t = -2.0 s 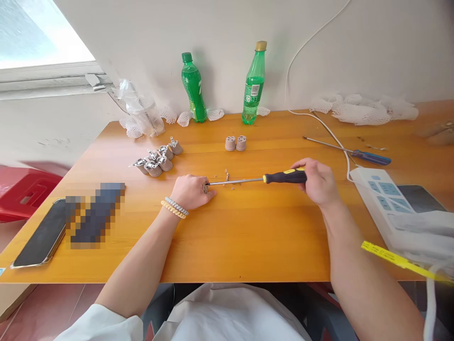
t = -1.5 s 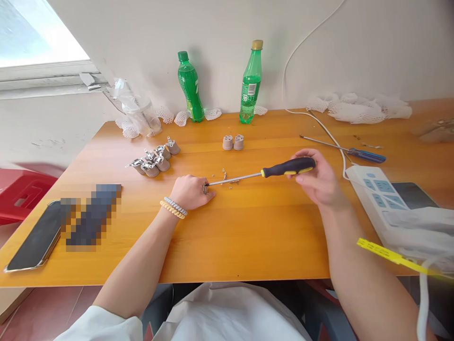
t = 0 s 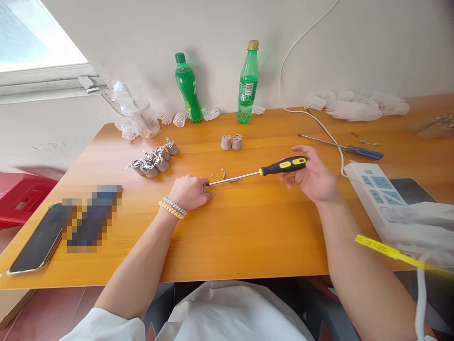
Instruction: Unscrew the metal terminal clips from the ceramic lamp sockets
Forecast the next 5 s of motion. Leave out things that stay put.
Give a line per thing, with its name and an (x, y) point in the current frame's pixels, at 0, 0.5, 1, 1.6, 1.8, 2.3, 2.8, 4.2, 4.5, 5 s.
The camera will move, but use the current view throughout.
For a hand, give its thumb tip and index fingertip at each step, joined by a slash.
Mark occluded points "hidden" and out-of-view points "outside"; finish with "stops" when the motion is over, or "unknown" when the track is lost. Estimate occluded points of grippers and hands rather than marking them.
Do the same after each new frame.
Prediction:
black and yellow screwdriver: (263, 171) (265, 171) (277, 171) (268, 177) (270, 175) (269, 176) (270, 176) (287, 166) (284, 171) (286, 171)
ceramic lamp socket: (203, 188) (202, 185) (203, 185) (203, 184) (203, 185) (203, 184) (203, 185) hidden (208, 156) (213, 147)
left hand: (211, 192)/(207, 187) (211, 189)/(207, 183) (212, 189)/(210, 176) (214, 189)/(211, 176) (214, 189)/(211, 176) (215, 189)/(212, 176) (215, 190)/(213, 176) (205, 181)/(212, 168) (211, 164)/(210, 151) (221, 153)/(213, 140)
right hand: (299, 163)/(294, 154) (296, 168)/(296, 151) (306, 171)/(315, 162) (295, 172)/(301, 165) (298, 173)/(305, 164) (296, 173)/(303, 164) (298, 172)/(302, 163) (316, 159)/(323, 155) (310, 160)/(317, 157) (310, 161)/(316, 158)

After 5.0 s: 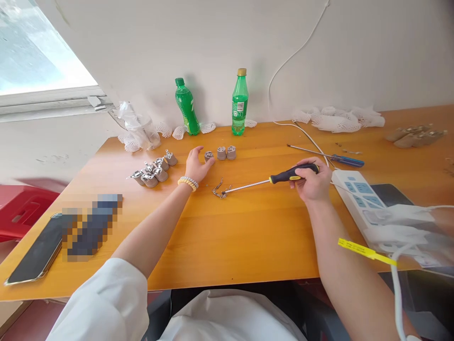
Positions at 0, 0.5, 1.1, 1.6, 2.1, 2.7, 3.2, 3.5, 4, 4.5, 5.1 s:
black and yellow screwdriver: (275, 179) (276, 177) (279, 173) (271, 175) (263, 177) (262, 177) (258, 178) stops
ceramic lamp socket: (150, 180) (150, 180) (146, 177) (174, 187) (203, 190) (202, 190) (202, 192) stops
left hand: (215, 163)/(209, 152) (225, 191)/(225, 194) (156, 184)/(137, 179) (180, 193)/(174, 181) (208, 192)/(206, 192) (208, 193)/(206, 189) (201, 192)/(201, 191) (200, 194)/(200, 193) (201, 195)/(200, 193) (203, 197)/(203, 191) (202, 199)/(205, 193)
right hand: (294, 169)/(299, 167) (300, 165)/(304, 166) (306, 164)/(310, 164) (297, 166)/(298, 165) (288, 169)/(290, 166) (286, 168)/(287, 166) (281, 169)/(284, 166) (278, 168)/(281, 169) (285, 169)/(280, 163) (284, 167)/(281, 162) (283, 166)/(283, 166)

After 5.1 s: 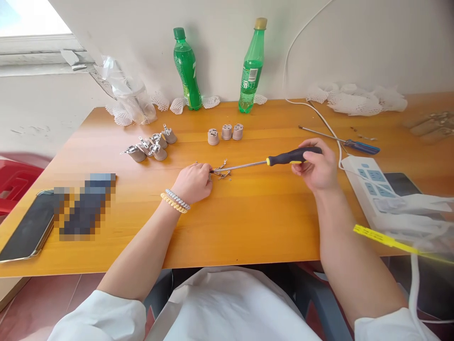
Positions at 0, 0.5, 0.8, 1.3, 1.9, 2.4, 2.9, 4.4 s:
right hand: (303, 148)/(302, 148) (305, 147)/(296, 151) (312, 142)/(297, 148) (306, 148)/(296, 145) (308, 146)/(295, 147) (303, 152)/(298, 144) (306, 148)/(306, 149) (301, 151)/(298, 143)

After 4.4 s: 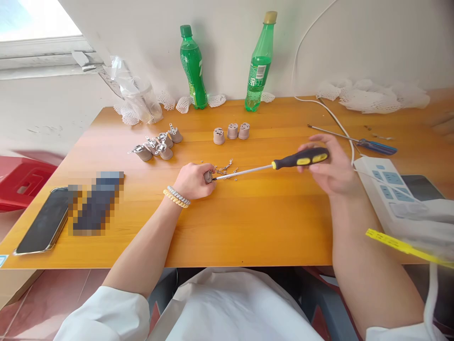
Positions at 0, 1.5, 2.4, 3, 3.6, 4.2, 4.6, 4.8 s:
black and yellow screwdriver: (275, 165) (276, 163) (275, 161) (283, 161) (301, 157) (296, 157) stops
ceramic lamp socket: (209, 176) (212, 174) (211, 173) (213, 173) (210, 177) (208, 139) stops
left hand: (212, 183)/(212, 179) (215, 179)/(217, 174) (216, 179)/(214, 176) (221, 177)/(216, 170) (221, 185)/(220, 168) (214, 145)/(207, 134) (199, 137)/(194, 121) (178, 135)/(171, 120)
right hand: (312, 153)/(308, 144) (310, 149)/(312, 148) (314, 148)/(307, 143) (310, 145)/(316, 146) (335, 145)/(339, 143) (328, 146)/(334, 145) stops

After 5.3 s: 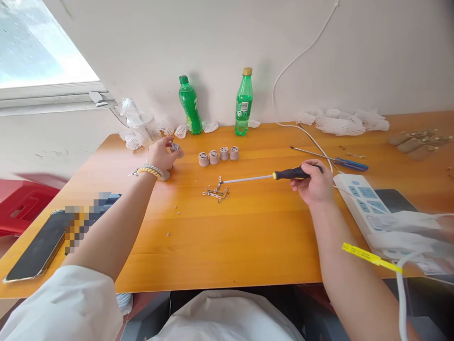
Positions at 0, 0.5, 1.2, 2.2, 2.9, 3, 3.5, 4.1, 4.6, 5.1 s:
black and yellow screwdriver: (276, 175) (276, 178) (271, 181) (268, 183) (269, 182) (268, 182) (262, 183) (263, 181) (261, 183) (260, 184)
ceramic lamp socket: (176, 151) (198, 180) (206, 192) (205, 192) (204, 192) (204, 193) (204, 191) (206, 194) stops
left hand: (180, 152)/(174, 142) (205, 187)/(201, 174) (214, 199)/(209, 189) (209, 197)/(210, 193) (210, 196)/(209, 192) (210, 196)/(209, 192) (204, 194)/(204, 193) (206, 196)/(205, 194) stops
right hand: (300, 166)/(305, 166) (301, 168)/(304, 168) (295, 170)/(299, 170) (289, 169)/(295, 173) (291, 168)/(297, 173) (290, 168)/(296, 173) (299, 169)/(291, 172) (291, 178)/(295, 164) (290, 170)/(287, 167) (291, 170)/(286, 166)

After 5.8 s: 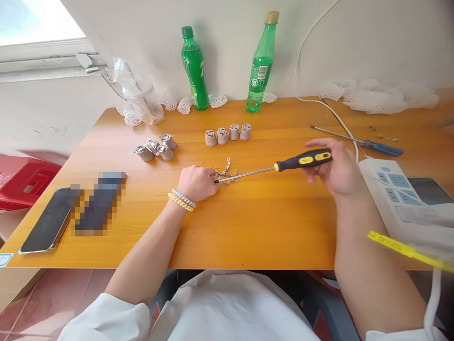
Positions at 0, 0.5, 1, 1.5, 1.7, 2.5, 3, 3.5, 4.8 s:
right hand: (321, 154)/(313, 144) (325, 161)/(318, 140) (313, 150)/(315, 153) (312, 154)/(318, 152) (310, 154)/(316, 153) (318, 147)/(309, 154) (324, 156)/(323, 138) (331, 148)/(320, 147) (319, 159)/(316, 141)

